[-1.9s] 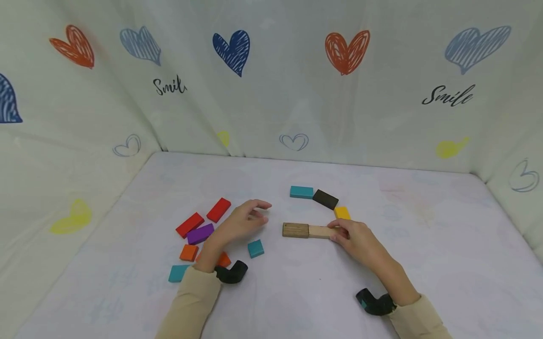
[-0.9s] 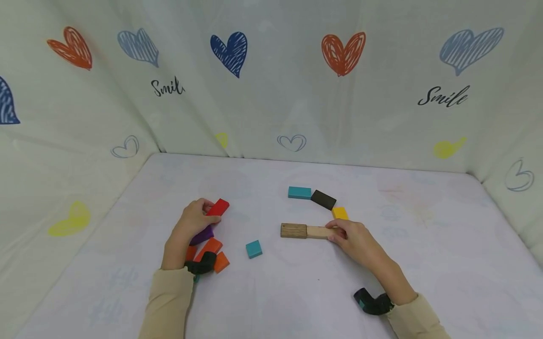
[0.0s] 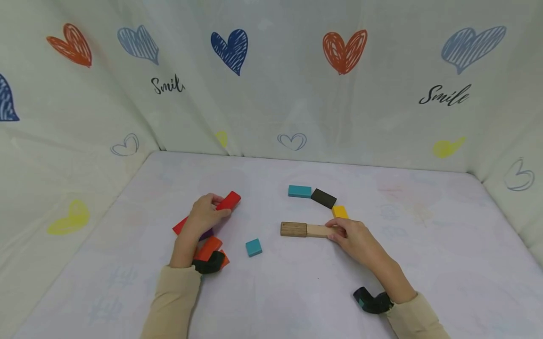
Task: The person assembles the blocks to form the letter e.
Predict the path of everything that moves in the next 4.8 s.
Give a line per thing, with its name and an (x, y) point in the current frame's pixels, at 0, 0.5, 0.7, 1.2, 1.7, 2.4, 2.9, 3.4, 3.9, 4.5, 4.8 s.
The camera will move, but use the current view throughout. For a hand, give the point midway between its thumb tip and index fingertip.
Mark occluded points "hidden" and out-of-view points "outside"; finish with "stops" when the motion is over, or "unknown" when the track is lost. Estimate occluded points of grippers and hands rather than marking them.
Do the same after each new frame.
red rectangular block: (228, 202) (252, 201) (264, 198) (274, 194) stops
left hand: (221, 207) (246, 205) (257, 202) (268, 196) (266, 197) (267, 197) (267, 198) (268, 199) (268, 199) (268, 198) (259, 196)

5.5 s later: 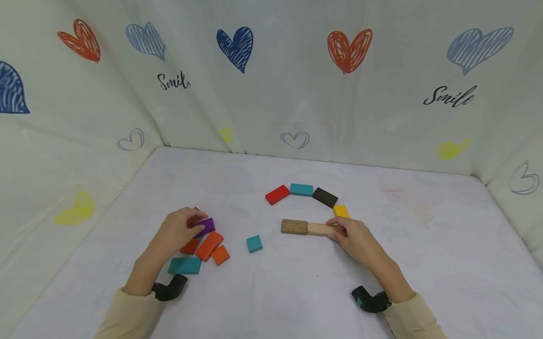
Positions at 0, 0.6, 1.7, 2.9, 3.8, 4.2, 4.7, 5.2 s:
purple rectangular block: (204, 227) (201, 227) (237, 215) (260, 210) stops
left hand: (200, 224) (193, 233) (231, 220) (259, 213) (259, 211) (259, 212) (257, 211) (242, 214)

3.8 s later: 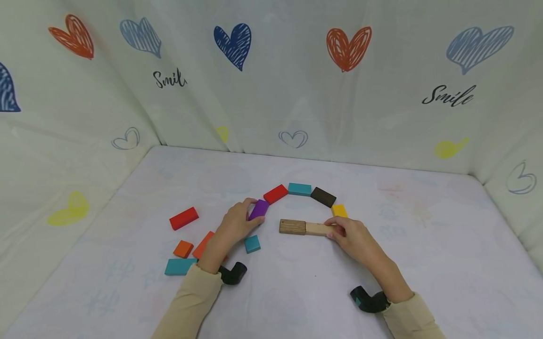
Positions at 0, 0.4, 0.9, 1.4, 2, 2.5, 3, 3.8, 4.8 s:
small orange square block: (183, 249) (183, 249) (183, 249) (183, 249) (183, 249) (183, 249) (184, 250) (182, 247) (191, 233)
left hand: (257, 211) (257, 211) (255, 211) (240, 214) (206, 224) (182, 243) (181, 250) (181, 250) (190, 239)

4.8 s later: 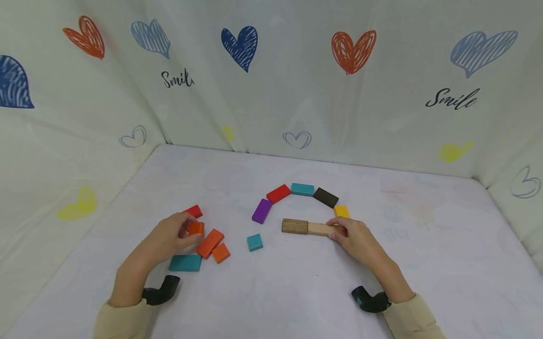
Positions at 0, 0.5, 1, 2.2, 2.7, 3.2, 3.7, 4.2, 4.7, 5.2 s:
small orange square block: (196, 229) (246, 225) (267, 224) (272, 232) (274, 226) stops
left hand: (194, 236) (243, 230) (266, 228) (270, 233) (273, 227) (275, 226) (276, 226) (276, 226) (269, 221) (246, 221)

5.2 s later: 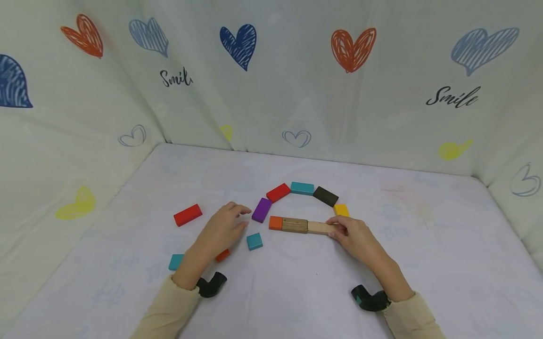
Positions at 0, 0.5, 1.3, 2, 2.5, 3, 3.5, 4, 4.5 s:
left hand: (246, 220) (257, 209) (262, 210) (265, 194) (274, 193) (275, 192) (275, 192) (275, 193) (291, 183)

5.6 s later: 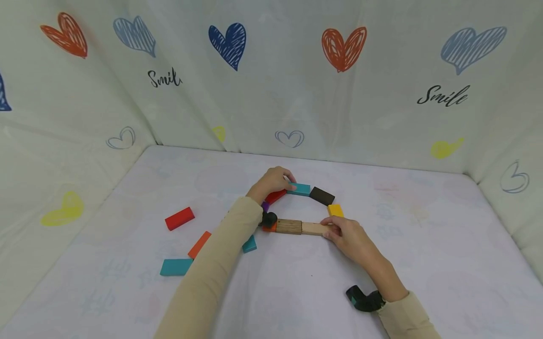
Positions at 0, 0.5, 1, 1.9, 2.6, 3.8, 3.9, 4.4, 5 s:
red rectangular block: (180, 218) (180, 218) (180, 218) (180, 218) (180, 218) (180, 219) (180, 219) (188, 217) (234, 238)
left hand: (293, 186) (293, 186) (293, 186) (264, 186) (192, 208) (169, 227) (168, 228) (177, 227) (225, 239)

